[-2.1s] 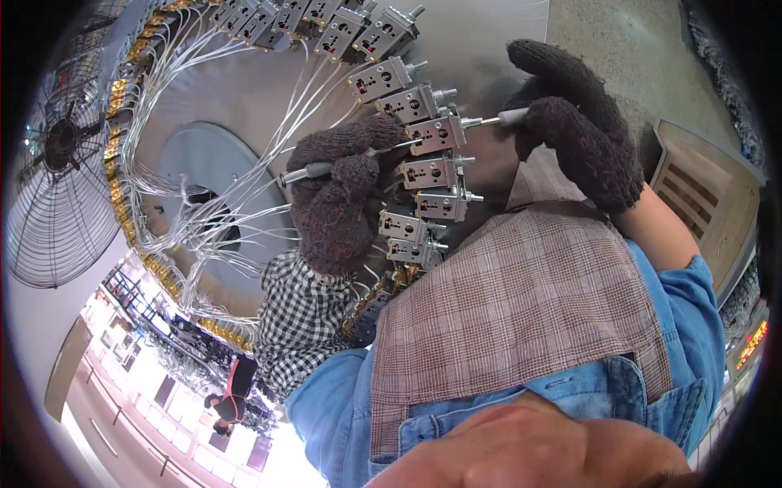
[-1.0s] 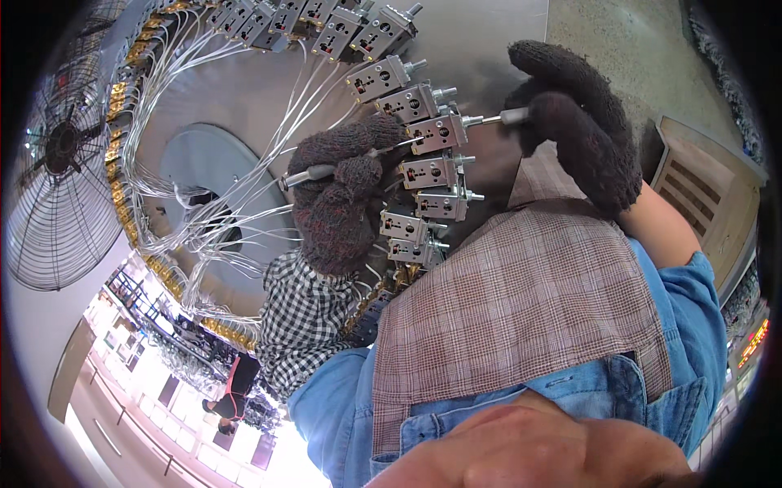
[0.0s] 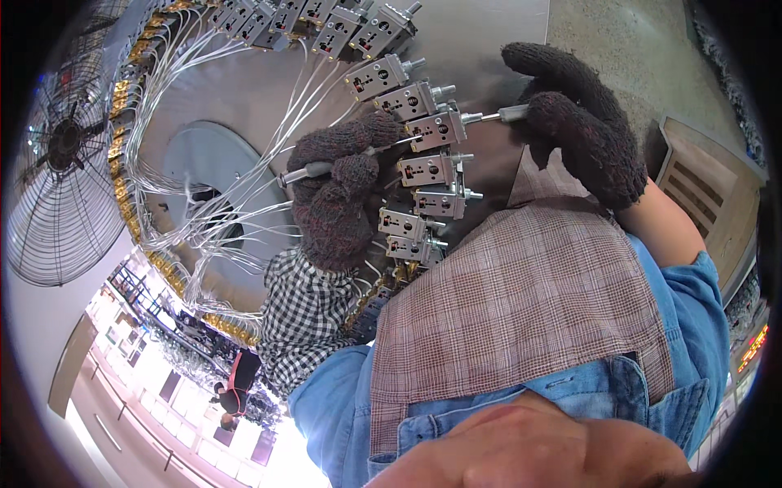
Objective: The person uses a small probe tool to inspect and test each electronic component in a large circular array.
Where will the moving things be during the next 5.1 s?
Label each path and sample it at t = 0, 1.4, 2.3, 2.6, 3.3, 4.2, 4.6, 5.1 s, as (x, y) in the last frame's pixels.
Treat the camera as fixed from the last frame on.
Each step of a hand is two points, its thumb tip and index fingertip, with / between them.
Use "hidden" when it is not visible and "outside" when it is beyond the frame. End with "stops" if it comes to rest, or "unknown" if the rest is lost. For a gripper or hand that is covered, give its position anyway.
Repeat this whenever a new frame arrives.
gray-handled screwdriver: (508, 113) (509, 114) (504, 108) (504, 108) (501, 103) (433, 44) outside outside
thin gray probe tool: (332, 165) (335, 162) (331, 162) (329, 160) (322, 155) (291, 121) outside (231, 46)
metal thermostat with capillary tube: (435, 129) (437, 130) (433, 128) (431, 128) (426, 122) (393, 85) outside outside
left hand: (355, 159)/(369, 131) (364, 155)/(365, 125) (354, 157)/(366, 126) (356, 158)/(356, 128) (345, 149)/(349, 117) (309, 114)/(322, 89) outside (234, 27)/(245, 20)
right hand: (544, 94)/(514, 59) (545, 98)/(514, 63) (535, 84)/(503, 59) (543, 88)/(507, 52) (538, 84)/(503, 48) (472, 20)/(424, 7) outside outside

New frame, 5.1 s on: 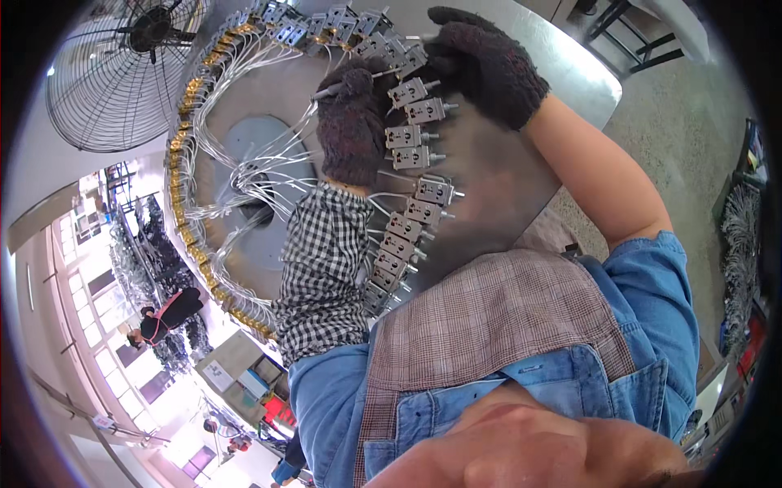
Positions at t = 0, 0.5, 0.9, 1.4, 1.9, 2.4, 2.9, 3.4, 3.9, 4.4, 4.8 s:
gray-handled screwdriver: (430, 40) (488, 96) (496, 106) (464, 123) (460, 124) (461, 124) (465, 121) (460, 120) (465, 120) (464, 122) (499, 152)
thin gray probe tool: (343, 85) (345, 141) (348, 145) (333, 158) (328, 158) (329, 157) (332, 155) (328, 157) (333, 157) (331, 161) (331, 172)
metal thermostat with capillary tube: (412, 59) (416, 108) stops
metal thermostat with capillary tube: (408, 93) (426, 123) (431, 122) (406, 133) (401, 133) (399, 135) (403, 133) (402, 134) (405, 134) stops
left hand: (355, 71)/(364, 62) (358, 126)/(362, 111) (354, 135)/(376, 120) (343, 152)/(356, 135) (340, 153)/(345, 133) (336, 151)/(353, 132) (340, 147)/(359, 130) (332, 148)/(355, 132) (343, 151)/(362, 132) (342, 153)/(354, 130) (339, 168)/(350, 142)
right hand: (456, 26)/(436, 14) (511, 96)/(499, 69) (517, 96)/(500, 60) (486, 124)/(470, 78) (482, 119)/(466, 88) (477, 106)/(470, 80) (483, 86)/(469, 96) (482, 97)/(469, 78) (481, 81)/(469, 98) (485, 101)/(475, 76) (517, 146)/(512, 109)

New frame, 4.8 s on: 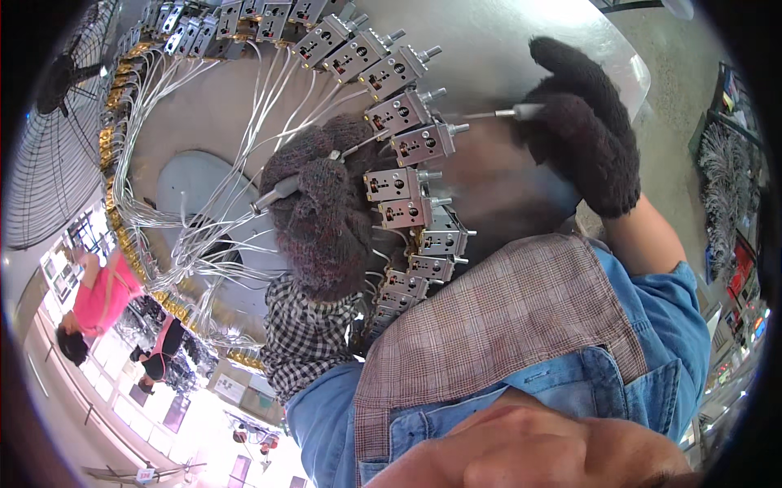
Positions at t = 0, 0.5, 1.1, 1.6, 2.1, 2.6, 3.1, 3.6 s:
gray-handled screwdriver: (519, 112) (501, 123) (499, 132) (499, 128) stops
thin gray probe tool: (302, 179) (312, 181) (312, 179) (318, 178) stops
left hand: (313, 173)/(316, 129) (325, 179)/(330, 140) (343, 169)/(341, 141) (338, 167)/(342, 138) (355, 173)/(350, 132) (341, 167)/(354, 132) (346, 172)/(355, 135) (379, 176)/(366, 138)
right hand: (547, 106)/(526, 57) (538, 116)/(512, 58) (531, 134)/(510, 73) (537, 107)/(508, 78) (529, 102)/(498, 80) (539, 104)/(506, 66) (538, 110)/(509, 68) (532, 92)/(501, 74)

